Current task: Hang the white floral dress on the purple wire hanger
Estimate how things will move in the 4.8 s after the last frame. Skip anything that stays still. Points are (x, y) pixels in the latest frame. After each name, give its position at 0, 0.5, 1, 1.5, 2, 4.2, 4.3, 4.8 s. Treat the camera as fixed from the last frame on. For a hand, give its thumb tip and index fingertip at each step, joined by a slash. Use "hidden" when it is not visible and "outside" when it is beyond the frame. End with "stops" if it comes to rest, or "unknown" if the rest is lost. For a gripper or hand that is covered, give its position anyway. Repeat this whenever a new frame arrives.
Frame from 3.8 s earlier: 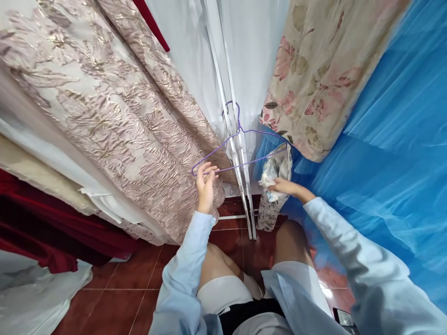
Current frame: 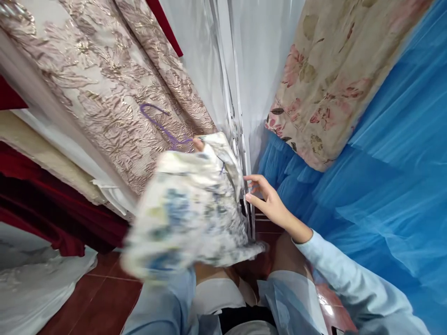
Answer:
white floral dress: hidden (223, 199) (245, 203) (246, 192) (240, 196) (248, 195) (248, 201) (258, 238)
right hand: (244, 196)/(242, 181) (262, 201)/(270, 187) (283, 203)/(281, 202) (246, 220)/(247, 221) (238, 219)/(242, 226) (240, 211)/(240, 205) (240, 213)/(243, 197) (259, 207)/(263, 212)

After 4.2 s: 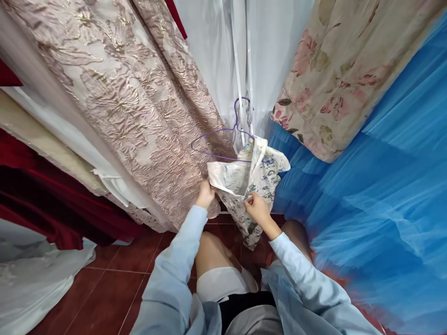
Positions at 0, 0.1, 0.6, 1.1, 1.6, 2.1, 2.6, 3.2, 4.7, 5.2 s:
white floral dress: (253, 186) (253, 193) (268, 226) (264, 195) (251, 184) (247, 170) (243, 182) (261, 178) hidden (234, 197)
purple wire hanger: (234, 140) (234, 140) (234, 140) (234, 140) (234, 140) (240, 130) (244, 129) (245, 128) hidden hidden
right hand: (245, 202)/(245, 197) (245, 204)/(248, 189) (270, 195)/(273, 200) (281, 133)/(282, 136) (269, 146)/(271, 147) (269, 145)/(270, 145) (255, 144)/(262, 147) (272, 114)/(273, 119) (272, 227)/(269, 232) (305, 166)/(299, 180)

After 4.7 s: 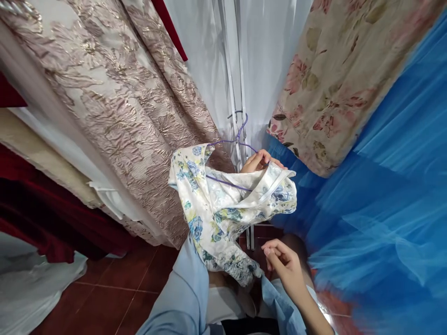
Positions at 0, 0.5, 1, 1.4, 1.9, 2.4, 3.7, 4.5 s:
white floral dress: hidden (227, 213) (243, 203) (246, 196) (248, 192) (256, 191) (248, 201) (253, 187)
right hand: (266, 247)/(263, 252) (299, 183)/(293, 196) (277, 149)/(284, 158) (264, 143)/(260, 143) (239, 214)/(242, 217) (243, 229)/(249, 236) (245, 160)/(250, 170) (244, 207)/(245, 210)

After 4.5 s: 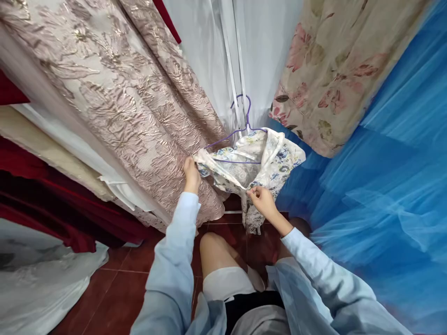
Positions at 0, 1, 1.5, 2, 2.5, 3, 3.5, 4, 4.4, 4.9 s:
white floral dress: (257, 172) (286, 190) (282, 207) (248, 222) (246, 212) (248, 208) (268, 224) (262, 213) (255, 204) (246, 191)
purple wire hanger: (246, 138) (246, 138) (246, 138) (246, 138) (246, 138) (246, 138) (246, 138) (246, 138) (246, 138) (257, 130)
left hand: (197, 157)/(200, 163) (273, 184)/(276, 187) (266, 213)/(264, 213) unknown
right hand: (248, 192)/(250, 195) (272, 188)/(277, 180) (288, 163)/(297, 177) (279, 218)/(282, 211) (272, 199)/(283, 200) (265, 201)/(271, 200) (263, 200)/(267, 199) (287, 167)/(295, 168) (276, 181)/(282, 182) (267, 189)/(272, 189)

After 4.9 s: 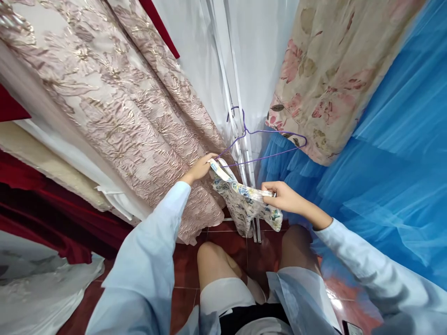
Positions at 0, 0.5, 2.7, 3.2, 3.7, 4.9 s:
white floral dress: (244, 200) (260, 184) hidden (233, 202) (239, 191) (245, 182)
purple wire hanger: (251, 142) (248, 134) hidden hidden (229, 153) (229, 153)
right hand: (264, 199)/(270, 199) (290, 142)/(291, 140) (263, 240)/(256, 240) (255, 224)/(257, 219) (251, 225)/(257, 232) (243, 182)/(247, 189)

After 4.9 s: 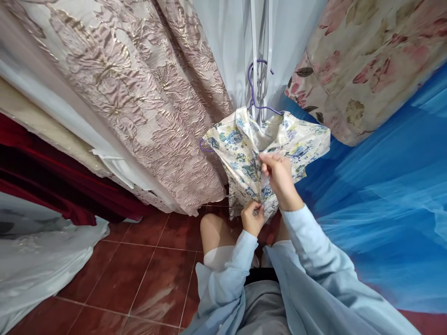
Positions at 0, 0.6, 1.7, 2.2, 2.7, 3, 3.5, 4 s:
white floral dress: (257, 156) (263, 164) (267, 151) (246, 161) (275, 159) (267, 176) (292, 208) (297, 200)
left hand: (262, 206)/(262, 211) (251, 144)/(252, 134) (244, 123)/(246, 123) (192, 129)/(196, 127) (234, 174)/(232, 169) (235, 182)/(238, 183) (274, 212)/(275, 195) (273, 206)/(266, 209)
right hand: (259, 155)/(263, 163) (264, 130)/(263, 136) (253, 157)/(258, 165) (241, 179)/(238, 181) (240, 188)/(242, 164) (239, 204)/(236, 185) (289, 188)/(303, 192) (319, 165)/(319, 171)

